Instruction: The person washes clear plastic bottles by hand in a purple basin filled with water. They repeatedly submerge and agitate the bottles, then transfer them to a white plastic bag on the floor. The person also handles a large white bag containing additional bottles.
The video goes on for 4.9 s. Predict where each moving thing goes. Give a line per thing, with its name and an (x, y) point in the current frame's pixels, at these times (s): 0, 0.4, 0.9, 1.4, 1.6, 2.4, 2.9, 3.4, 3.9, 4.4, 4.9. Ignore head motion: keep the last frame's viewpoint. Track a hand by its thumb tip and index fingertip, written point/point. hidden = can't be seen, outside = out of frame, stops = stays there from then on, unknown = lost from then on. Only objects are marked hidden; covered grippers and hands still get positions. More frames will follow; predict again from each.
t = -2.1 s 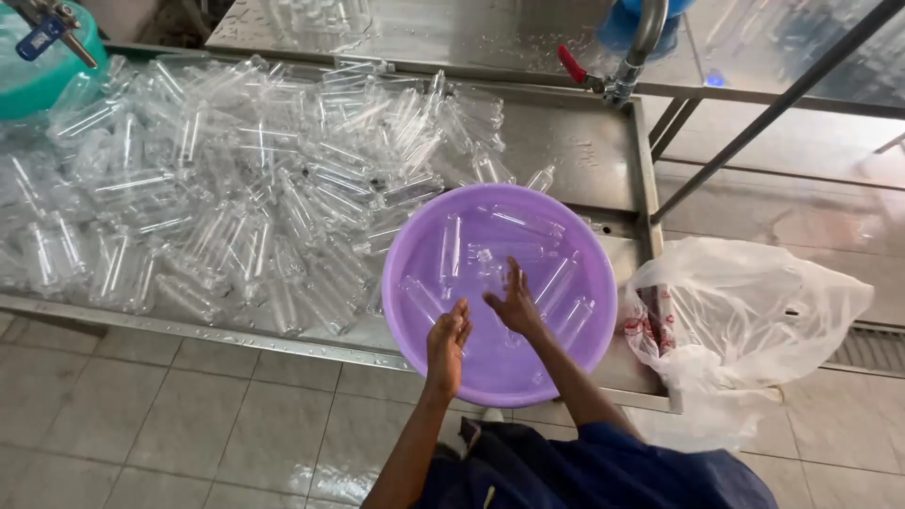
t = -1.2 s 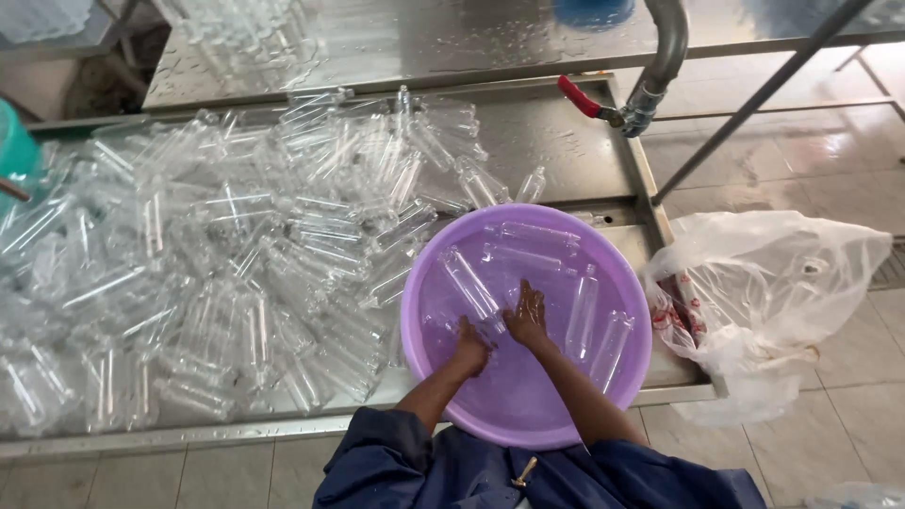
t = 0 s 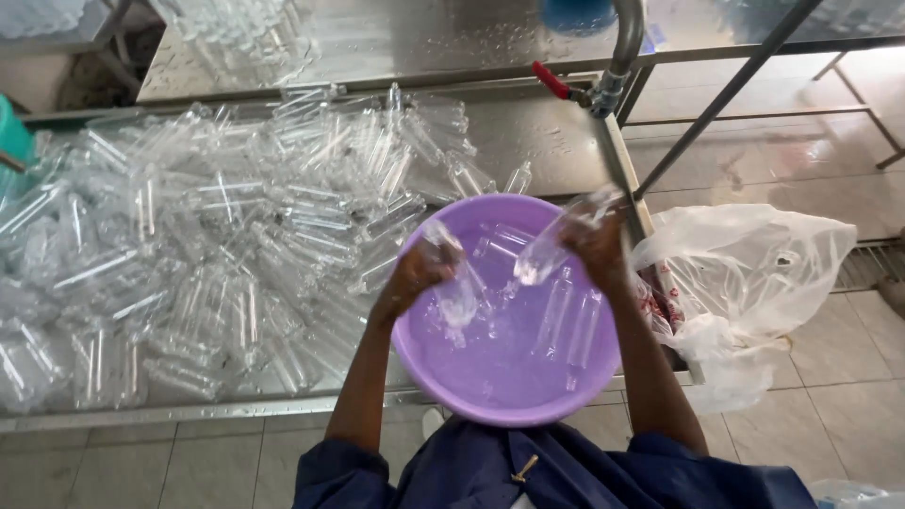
clear plastic bottle: (451, 276) (486, 285) (458, 311) (455, 310) (462, 314) (294, 229) hidden hidden hidden hidden hidden
clear plastic bottle: (566, 236) (552, 266) (492, 297) (540, 295) (545, 306) hidden hidden hidden hidden hidden hidden
clear plastic bottle: (445, 273) (445, 273) (445, 273) (445, 273) (445, 273) (445, 273) (441, 287) (447, 303) (455, 306) (455, 282) (485, 290)
clear plastic bottle: (502, 250) (502, 250) (502, 250) (502, 250) (502, 250) (502, 250) (526, 292) (518, 295) (522, 293) (523, 260) (509, 273)
left hand: (461, 275)/(460, 244) (499, 313)/(472, 286) (474, 302)/(428, 302) (450, 281)/(480, 295) (450, 289)/(486, 303) (255, 242)/(285, 228) (462, 326)/(492, 296) (464, 331)/(484, 306) (481, 340)/(494, 308) (460, 257)/(456, 245) (472, 258)/(485, 246)
right hand: (542, 235)/(588, 203) (528, 295)/(558, 244) (473, 309)/(490, 282) (521, 278)/(502, 294) (528, 291)/(507, 301) (378, 177)/(382, 184) (516, 310)/(516, 278) (510, 304)/(507, 286) (514, 303)/(503, 284) (501, 289)/(494, 284) (521, 274)/(536, 239)

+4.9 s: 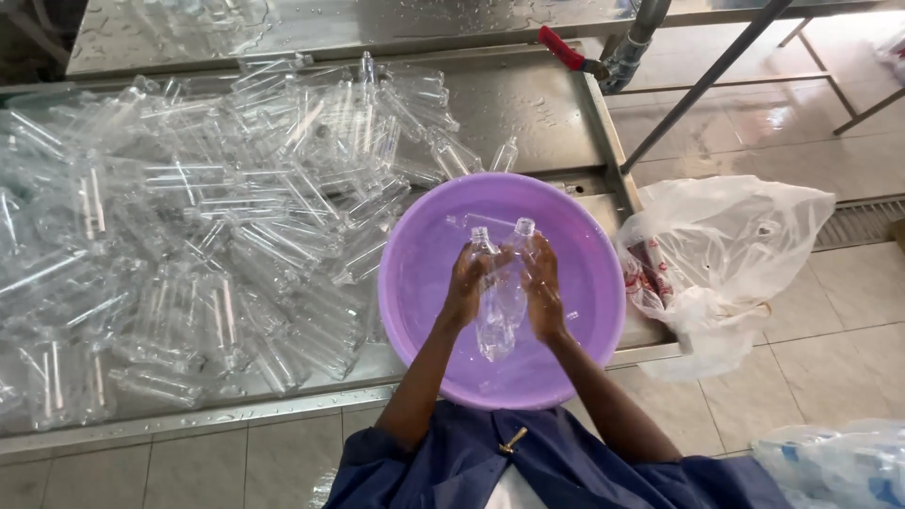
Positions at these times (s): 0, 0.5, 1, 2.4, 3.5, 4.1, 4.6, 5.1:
clear plastic bottle: (489, 290) (444, 290) (434, 263) (461, 316) (449, 307) (450, 317) (373, 349) hidden
clear plastic bottle: (519, 276) (538, 272) (510, 241) (524, 279) (515, 295) (507, 299) (389, 311) hidden
left hand: (478, 262)/(487, 244) (465, 284)/(423, 253) (462, 261)/(418, 249) (453, 282)/(480, 292) (443, 266)/(469, 288) (435, 274)/(466, 293) (333, 313)/(356, 280) (39, 221)/(28, 229)
right hand: (530, 275)/(543, 236) (559, 263)/(585, 230) (491, 257)/(520, 224) (517, 259)/(499, 285) (497, 297)/(481, 293) (503, 273)/(470, 299) (423, 275)/(441, 259) (508, 289)/(511, 278)

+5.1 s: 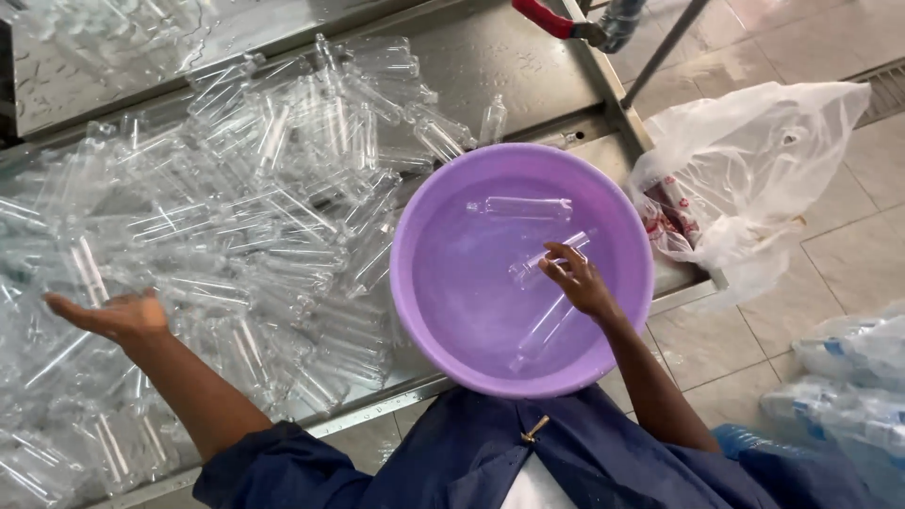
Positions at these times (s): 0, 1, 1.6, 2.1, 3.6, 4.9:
clear plastic bottle: (552, 257) (506, 216) (469, 272) (498, 282) (474, 266) (515, 274)
clear plastic bottle: (542, 332) (555, 338) (521, 245) (519, 264) (572, 226) (555, 239)
left hand: (52, 297)/(44, 303) (523, 229)/(536, 193) (474, 262)/(456, 267) (500, 268)/(479, 260) (489, 272)/(452, 248) (490, 243)/(515, 246)
right hand: (544, 262)/(544, 247) (523, 384)/(508, 347) (507, 247)/(521, 241) (510, 247)/(528, 247) (582, 216)/(602, 197) (554, 214)/(534, 243)

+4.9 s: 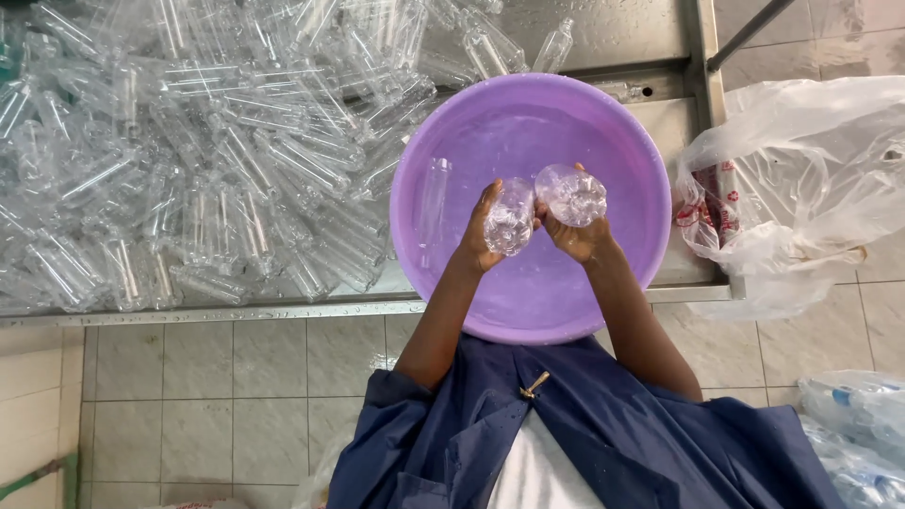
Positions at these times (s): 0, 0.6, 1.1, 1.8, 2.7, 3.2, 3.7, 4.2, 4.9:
clear plastic bottle: (509, 216) (519, 237) (514, 244) (484, 233) (192, 195) hidden hidden hidden hidden
clear plastic bottle: (570, 195) (585, 212) (585, 213) (571, 201) (223, 209) hidden hidden hidden hidden
clear plastic bottle: (433, 209) (433, 209) (433, 209) (433, 209) (433, 209) (433, 209) (485, 172) (521, 218) (536, 192)
left hand: (500, 180)/(526, 192) (505, 199)/(540, 210) (497, 210)/(529, 218) (457, 195)/(488, 205) (153, 191)/(183, 181) (216, 51)/(197, 35) (492, 205)/(465, 171) (517, 236)/(506, 195) (480, 201)/(469, 176)
right hand: (578, 168)/(547, 193) (589, 188)/(562, 206) (577, 207)/(559, 212) (565, 201)/(539, 213) (384, 173)/(398, 165) (501, 200)/(517, 199) (468, 177)/(501, 160) (515, 210)/(540, 172) (541, 214)/(552, 155)

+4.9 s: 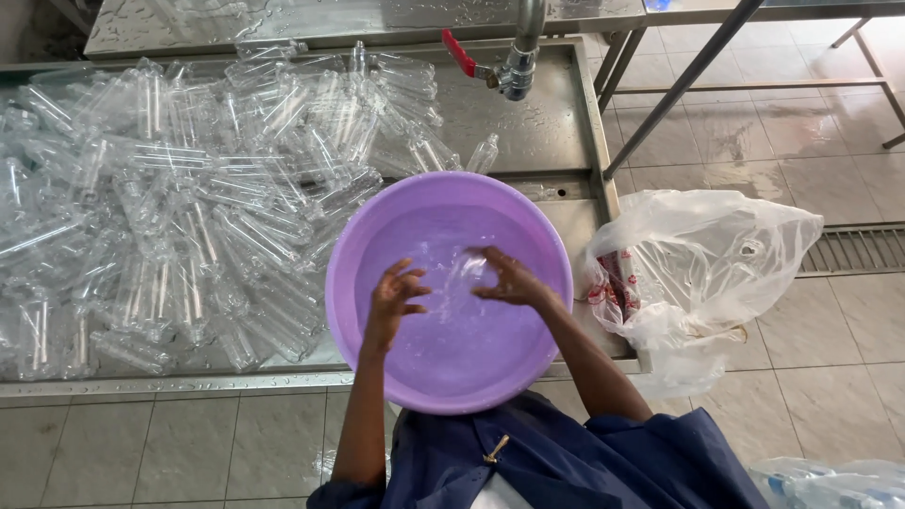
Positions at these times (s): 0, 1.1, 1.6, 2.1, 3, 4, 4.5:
clear plastic bottle: (464, 276) (387, 291) (424, 302) (241, 260) (119, 209) hidden hidden
large white plastic bag: (696, 280) (696, 280) (696, 280) (696, 280) (696, 280) (696, 280) (699, 260)
left hand: (414, 281)/(408, 260) (379, 316)/(366, 272) (368, 320)/(373, 262) (239, 264)/(222, 222) (144, 245)/(101, 248) (527, 295)/(522, 283) (680, 333)/(677, 291)
right hand: (469, 296)/(477, 245) (422, 287)/(385, 305) (441, 318)/(419, 317) (432, 318)/(419, 320) (437, 338)/(429, 340) (587, 347)/(600, 323) (742, 356)/(741, 349)

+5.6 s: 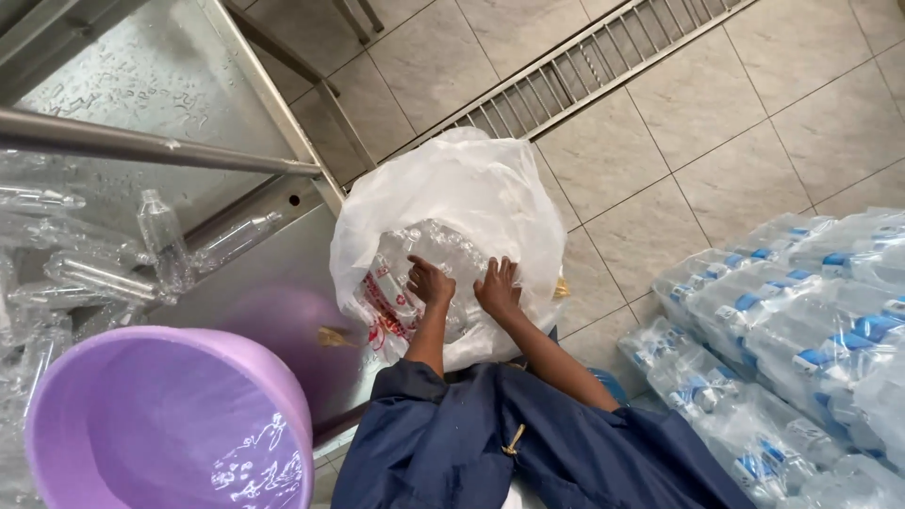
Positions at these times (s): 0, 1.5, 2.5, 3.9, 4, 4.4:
bunch of clear plastic bottles: (450, 266) (469, 278) (465, 297) (431, 317) (380, 347) (161, 429)
left hand: (446, 276)/(409, 255) (473, 264)/(432, 238) (465, 279)/(444, 243) (400, 335)/(361, 277) (342, 390)/(282, 332) (108, 486)/outside
right hand: (476, 281)/(491, 261) (485, 282)/(503, 259) (493, 274)/(502, 275) (477, 262)/(426, 250) (416, 287)/(360, 295) (185, 374)/(195, 342)

